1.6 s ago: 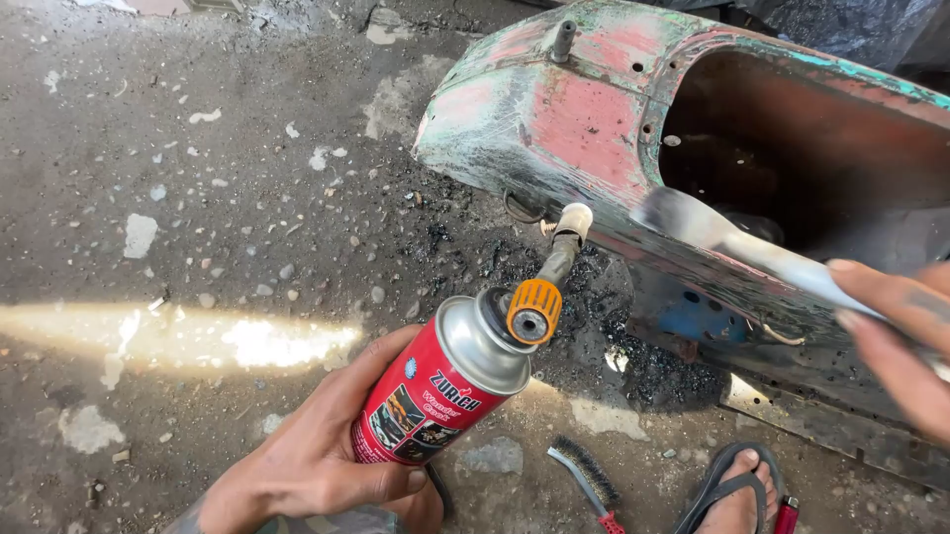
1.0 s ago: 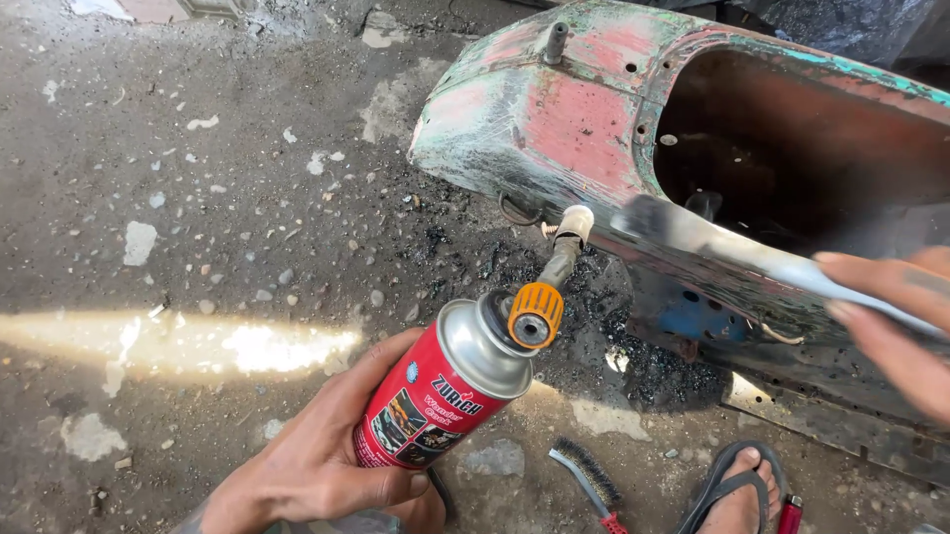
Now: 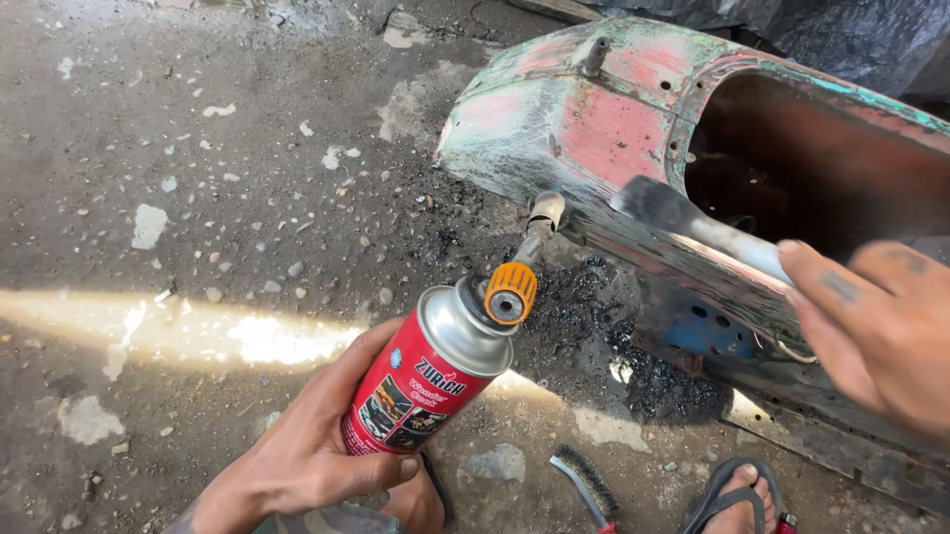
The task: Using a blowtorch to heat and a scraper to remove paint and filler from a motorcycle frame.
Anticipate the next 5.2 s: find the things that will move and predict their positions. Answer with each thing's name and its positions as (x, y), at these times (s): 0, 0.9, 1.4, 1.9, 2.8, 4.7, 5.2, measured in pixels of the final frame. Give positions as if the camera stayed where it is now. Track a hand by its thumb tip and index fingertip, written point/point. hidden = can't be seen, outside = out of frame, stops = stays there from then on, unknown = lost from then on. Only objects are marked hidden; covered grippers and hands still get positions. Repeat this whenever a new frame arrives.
red gas canister blowtorch: (442, 359) (449, 354) (473, 316) (454, 315) (453, 324) (486, 340) (493, 357)
metal scraper with pale handle: (715, 234) (703, 215) (674, 194) (667, 196) (720, 235) hidden (781, 299)
left hand: (408, 463)/(427, 329) (415, 462)/(422, 318) (443, 423)/(445, 290) (430, 422)/(428, 289) (423, 433)/(425, 297) (451, 444)/(454, 309) (460, 460)/(467, 330)
right hand: (797, 308)/(789, 248) (784, 229)/(807, 258) (750, 248)/(734, 194) (737, 248)/(732, 195) (807, 308)/(802, 246) unknown

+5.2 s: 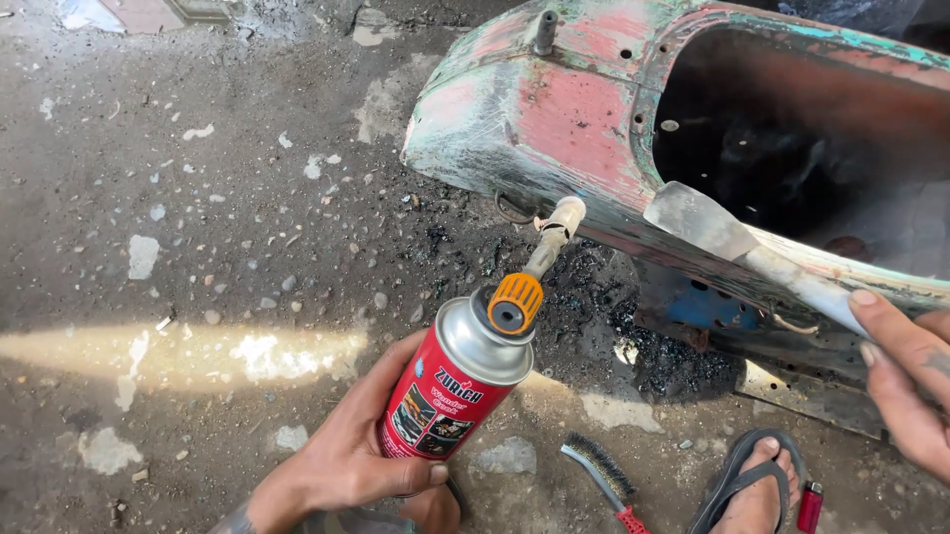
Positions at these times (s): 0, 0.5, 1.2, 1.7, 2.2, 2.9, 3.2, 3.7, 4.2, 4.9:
red gas canister blowtorch: (469, 360) (494, 383) (489, 381) (486, 381) (485, 384) (475, 385) (477, 381) (477, 386) (472, 388) (464, 385)
metal scraper with pale handle: (775, 267) (761, 296) (742, 335) (714, 329) (682, 319) (618, 280) (665, 312) (669, 311) (654, 298) (674, 312)
left hand: (440, 472)/(443, 335) (466, 485)/(478, 360) (474, 477)/(480, 356) (470, 478)/(475, 363) (468, 482)/(477, 364) (457, 484)/(467, 363) (458, 482)/(466, 359) (456, 484)/(463, 362) (445, 483)/(457, 363) (445, 485)/(456, 370)

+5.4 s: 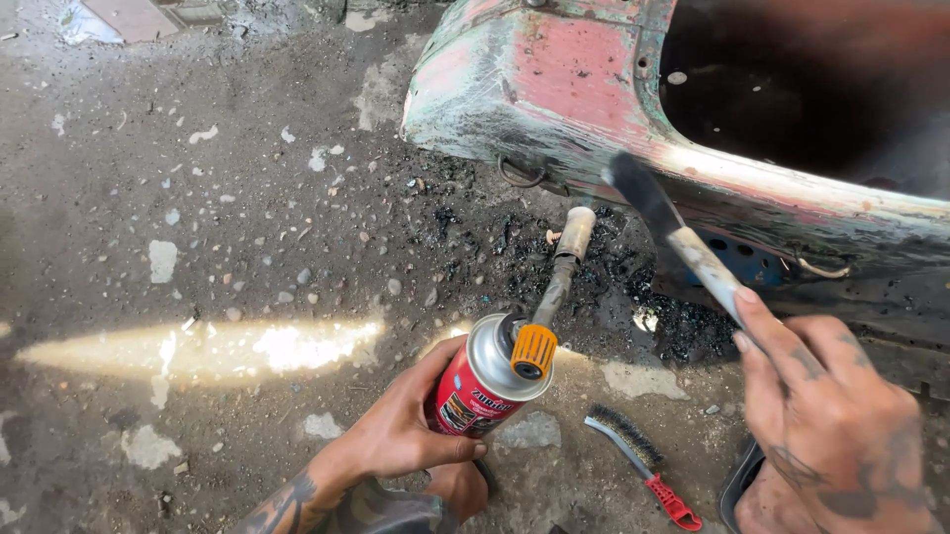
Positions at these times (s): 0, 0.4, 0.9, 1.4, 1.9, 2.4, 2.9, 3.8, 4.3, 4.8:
red gas canister blowtorch: (502, 363) (492, 355) (495, 368) (494, 366) (486, 365) (491, 369) (493, 374) (491, 376) (493, 381) (493, 387)
metal scraper with pale handle: (693, 252) (688, 246) (694, 255) (842, 276) (883, 335) (782, 287) (695, 264) (721, 271) (711, 261) (702, 255)
left hand: (482, 453)/(484, 340) (477, 449)/(479, 338) (474, 459)/(482, 347) (474, 459)/(483, 344) (475, 459)/(477, 348) (476, 460)/(478, 347) (475, 464)/(479, 351) (472, 466)/(477, 351) (472, 470)/(484, 357) (465, 475)/(481, 358)
right hand: (751, 333)/(748, 291) (752, 330)/(744, 284) (760, 343)/(745, 280) (906, 350)/(934, 315) outside (825, 358)/(854, 311) (738, 327)/(751, 276) (783, 357)/(773, 324) (760, 360)/(768, 353) (750, 337)/(740, 288)

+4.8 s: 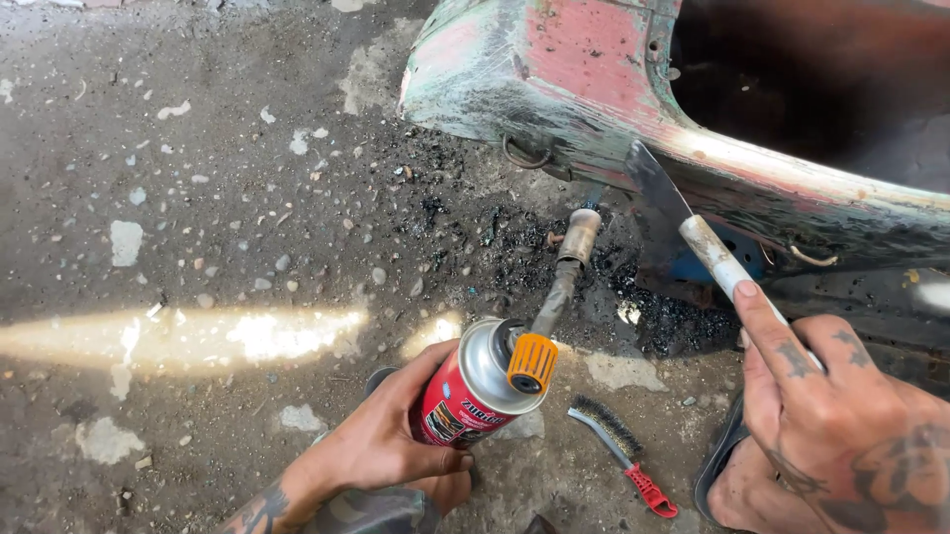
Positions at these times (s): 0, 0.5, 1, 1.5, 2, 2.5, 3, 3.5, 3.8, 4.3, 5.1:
red gas canister blowtorch: (493, 371) (489, 366) (489, 367) (487, 366) (484, 364) (479, 368) (478, 371) (476, 372) (475, 373) (469, 374) (473, 348)
metal scraper with pale handle: (705, 243) (706, 243) (689, 233) (712, 238) (670, 223) (678, 226) (705, 241) (709, 236) (676, 224) (672, 218) (667, 211)
left hand: (464, 460)/(480, 342) (464, 456)/(477, 340) (464, 459)/(478, 342) (459, 457)/(471, 339) (452, 457)/(468, 341) (447, 460)/(465, 341) (445, 461)/(460, 341) (441, 462)/(462, 343) (438, 463)/(461, 343) (431, 464)/(455, 345) (445, 439)/(452, 327)
right hand: (748, 325)/(742, 276) (760, 332)/(755, 279) (744, 316)/(734, 261) (753, 337)/(774, 340) (720, 310)/(712, 251) (725, 315)/(726, 273) (752, 330)/(757, 290) (760, 330)/(755, 274) (728, 312)/(721, 257) (719, 303)/(710, 251) (718, 297)/(712, 245)

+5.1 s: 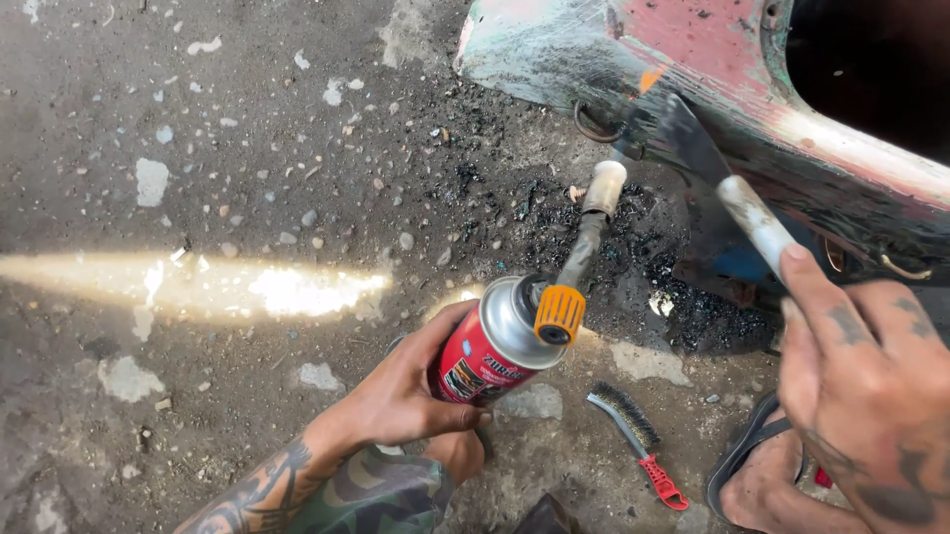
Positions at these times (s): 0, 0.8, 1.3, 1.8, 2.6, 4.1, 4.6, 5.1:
red gas canister blowtorch: (514, 331) (518, 304) (531, 315) (532, 324) (529, 314) (533, 315) (536, 312) (542, 306)
metal scraper with pale handle: (744, 205) (766, 247) (835, 249) (777, 229) (744, 236) (752, 234) (761, 202) (806, 225)
left hand: (479, 422)/(491, 306) (496, 355)/(515, 270) (513, 375)/(519, 285) (513, 384)/(522, 291) (515, 378)/(520, 285) (513, 376)/(521, 283) (517, 372)/(525, 281) (522, 368)/(528, 277)
right hand: (790, 303)/(792, 246) (836, 360)/(819, 279) outside/(867, 305) (888, 342)/(805, 258) (805, 367)/(758, 260) (813, 373)/(777, 269) (838, 334)/(795, 235) (889, 314)/(899, 250)

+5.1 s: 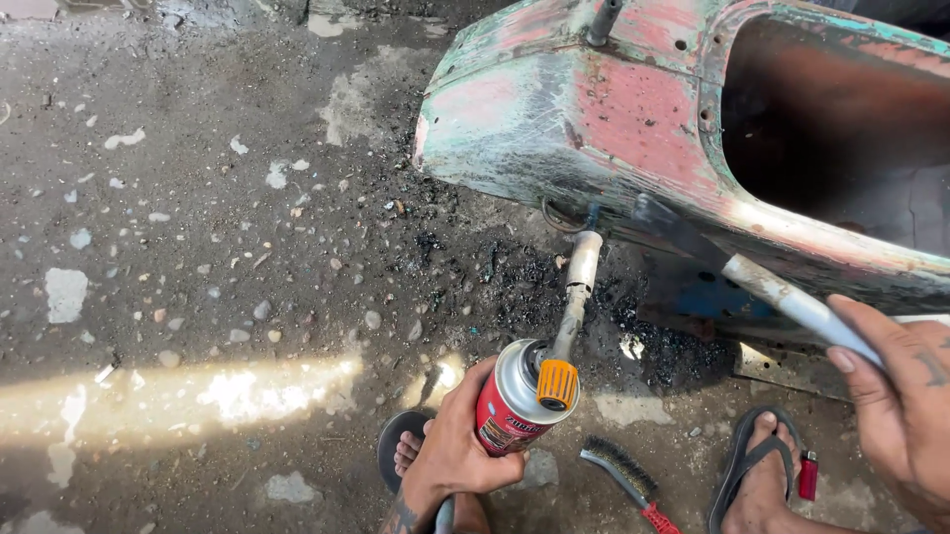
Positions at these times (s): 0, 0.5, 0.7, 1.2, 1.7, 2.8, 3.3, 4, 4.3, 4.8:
metal scraper with pale handle: (754, 279) (695, 296) (672, 307) (644, 311) (627, 317) (624, 297) (628, 309) (696, 317) (714, 304) (691, 293)
right hand: (841, 356)/(836, 297) (719, 371)/(734, 334) (691, 370)/(693, 344) (646, 359)/(641, 348) (632, 364)/(633, 364) (627, 355)/(633, 363) (636, 359)/(641, 369) (733, 400)/(739, 353) (784, 394)/(739, 325) (740, 419)/(708, 316)

